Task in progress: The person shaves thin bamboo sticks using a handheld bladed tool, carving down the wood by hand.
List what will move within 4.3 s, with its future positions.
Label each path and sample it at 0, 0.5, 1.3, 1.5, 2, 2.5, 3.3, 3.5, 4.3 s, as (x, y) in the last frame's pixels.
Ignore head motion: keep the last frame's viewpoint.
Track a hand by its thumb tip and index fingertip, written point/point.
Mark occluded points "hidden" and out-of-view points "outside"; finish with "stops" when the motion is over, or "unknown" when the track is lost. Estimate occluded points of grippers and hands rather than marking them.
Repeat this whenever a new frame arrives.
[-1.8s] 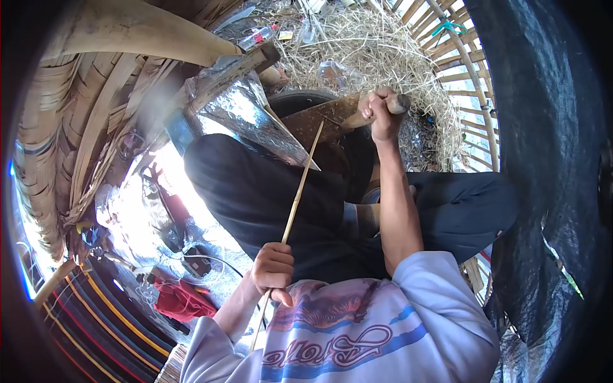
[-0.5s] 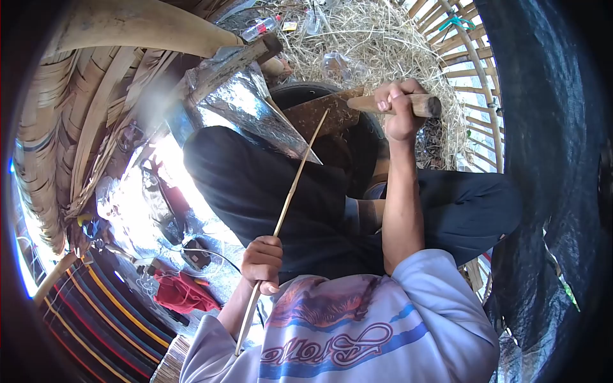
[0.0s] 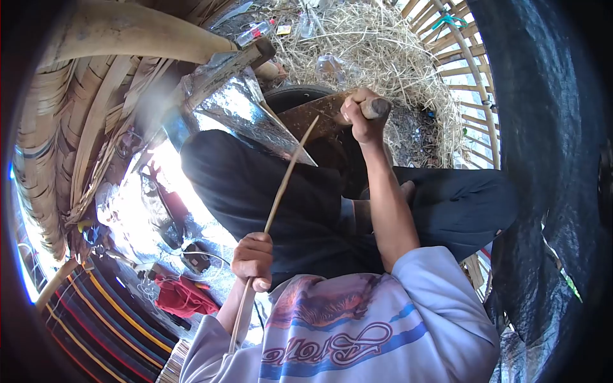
thin bamboo stick: (267, 230) (259, 227) (252, 226) (233, 214) (197, 180) (204, 159) (208, 169) (210, 167) (214, 175)
wooden-handled carving knife: (356, 113) (353, 113) (362, 116) (370, 115) (378, 121) (380, 115) (385, 111) (373, 113) (383, 111)
left hand: (263, 288)/(262, 271) (249, 282)/(250, 265) (238, 276)/(245, 264) (187, 242)/(212, 243) (157, 228)/(182, 181) (147, 182)/(176, 176) (151, 199)/(176, 187) (152, 200)/(178, 189) (156, 201)/(184, 195)
right hand: (347, 102)/(352, 109) (341, 104)/(348, 114) (354, 103)/(356, 113) (373, 96)/(372, 107) (386, 100)/(387, 112) (391, 95)/(390, 107) (388, 93)/(386, 104) (374, 95)/(373, 108) (388, 93)/(386, 105)

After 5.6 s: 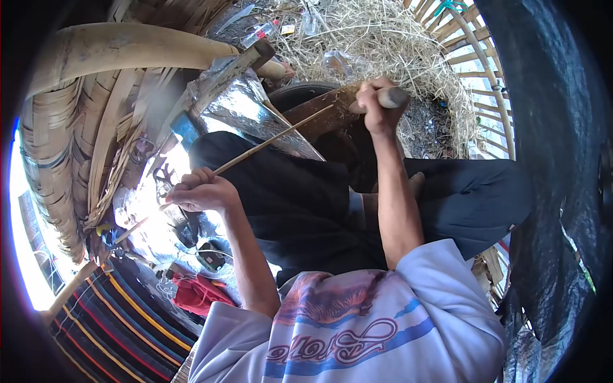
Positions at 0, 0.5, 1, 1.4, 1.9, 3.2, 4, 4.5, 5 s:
wooden-handled carving knife: (370, 102) (377, 105) (372, 103) (383, 100) (372, 108) (375, 105) (375, 107) (385, 108) (377, 110)
left hand: (162, 199)/(190, 192) (168, 188)/(185, 188) (169, 188)/(183, 186) (172, 187)/(181, 186) (174, 188)/(183, 187) (194, 173)/(189, 189) (201, 176)/(191, 194) (202, 175)/(192, 192) (201, 170)/(193, 187)
right hand: (363, 83)/(366, 96) (374, 86)/(374, 97) (368, 82)/(367, 92) (390, 77)/(389, 89) (369, 88)/(369, 97) (376, 84)/(378, 96) (376, 88)/(375, 98) (395, 89)/(394, 99) (382, 86)/(384, 95)

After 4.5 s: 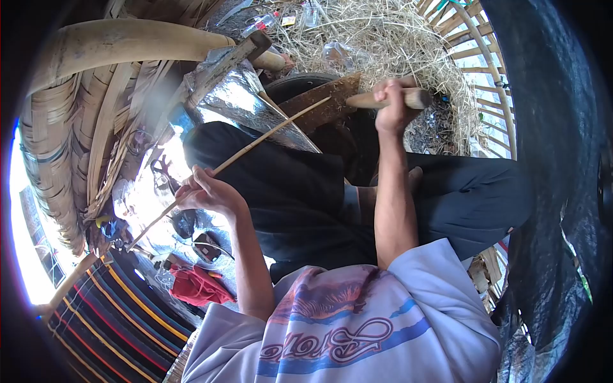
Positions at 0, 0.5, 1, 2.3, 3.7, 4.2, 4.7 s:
thin bamboo stick: (218, 169) (217, 168) (219, 167) (220, 166) (196, 192) (200, 187) (207, 180)
wooden-handled carving knife: (379, 100) (372, 102) (376, 98) (376, 101) (426, 127) (384, 124) (356, 94)
left hand: (194, 166)/(184, 183) (193, 162)/(185, 179) (193, 164)/(183, 181) (193, 165)/(184, 182) (172, 194)/(207, 184) (168, 192)/(196, 195) (173, 193)/(192, 193)
right hand: (390, 80)/(389, 90) (377, 77)/(379, 87) (382, 78)/(381, 86) (383, 80)/(382, 88) (440, 99)/(438, 111) (389, 94)/(391, 107) (359, 63)/(360, 81)

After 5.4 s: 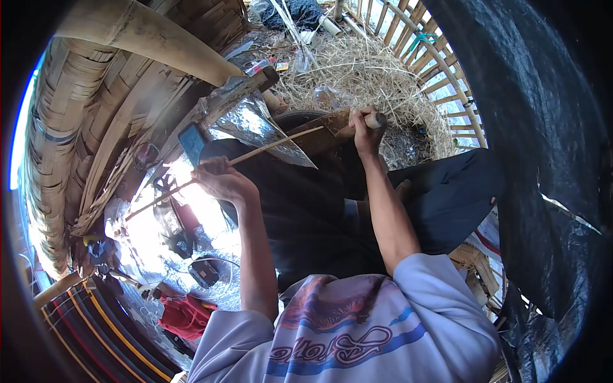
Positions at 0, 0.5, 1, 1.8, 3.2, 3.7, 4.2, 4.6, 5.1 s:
wooden-handled carving knife: (354, 127) (353, 127) (355, 125) (371, 122) (352, 120) (362, 115) (351, 121) (349, 120) (354, 121)
right hand: (355, 110)/(357, 120) (352, 114)/(354, 123) (355, 107)/(356, 115) (380, 101)/(385, 109) (352, 103)/(354, 113) (363, 97)/(361, 106) (347, 101)/(350, 111) (343, 104)/(346, 112) (349, 105)/(349, 116)

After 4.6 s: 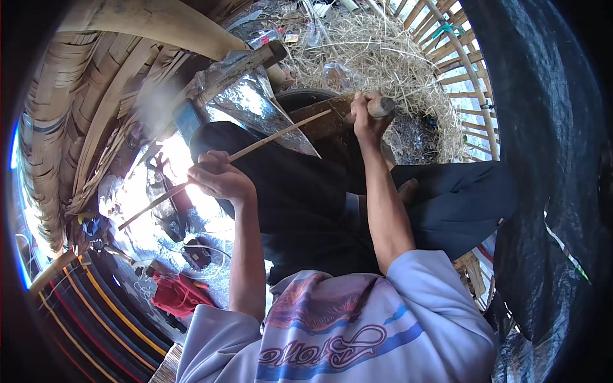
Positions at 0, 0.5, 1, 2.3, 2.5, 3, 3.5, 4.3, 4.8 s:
thin bamboo stick: (220, 163) (220, 165) (219, 167) (149, 221) (217, 155) (258, 183) (261, 195) (278, 212) (299, 280)
wooden-handled carving knife: (362, 113) (368, 118) (361, 115) (315, 145) (368, 145) (427, 168) (454, 186) (477, 216) (492, 267)
left hand: (189, 168)/(206, 172) (192, 169)/(207, 169) (190, 172)/(209, 171) (117, 239)/(149, 228) (133, 225)/(149, 235) (144, 227)/(162, 238) (144, 221)/(161, 231) (156, 215)/(171, 227) (165, 241)/(174, 238)
right hand: (358, 95)/(361, 104) (366, 99)/(364, 110) (358, 97)/(359, 109) (303, 136)/(313, 138) (372, 102)/(370, 101) (438, 127)/(458, 95) (470, 144)/(497, 116) (532, 183)/(550, 145) unknown

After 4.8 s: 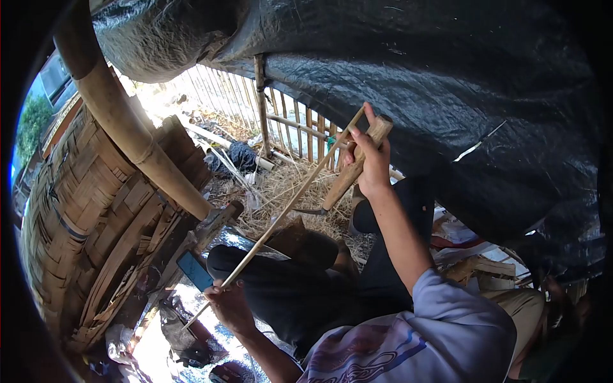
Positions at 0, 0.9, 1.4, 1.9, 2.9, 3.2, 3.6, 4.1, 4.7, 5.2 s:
thin bamboo stick: (282, 216) (306, 213) (314, 208) (307, 217) (265, 232) (275, 215) (280, 220) (263, 214) (286, 222) (274, 247)
wooden-handled carving knife: (349, 174) (364, 203) (363, 202) (360, 206) (347, 211) (332, 219) (346, 210) (358, 210) (361, 198) (352, 215)
left hand: (203, 297)/(211, 290) (217, 247)/(220, 246) (215, 250)/(200, 249) (298, 227)/(291, 226) (265, 236)/(263, 233) (271, 230)/(268, 231) (274, 236)/(271, 232) (260, 243)/(259, 233) (278, 248)/(278, 234) (275, 242)/(280, 244)
right hand: (355, 131)/(365, 108) (366, 178)/(374, 171) (364, 183)/(364, 178) (356, 188)/(357, 186) (340, 202)/(342, 203) (326, 218)/(330, 219) (335, 209)/(337, 213) (364, 191)/(365, 198) (355, 186)/(357, 189) (344, 207)/(346, 206)

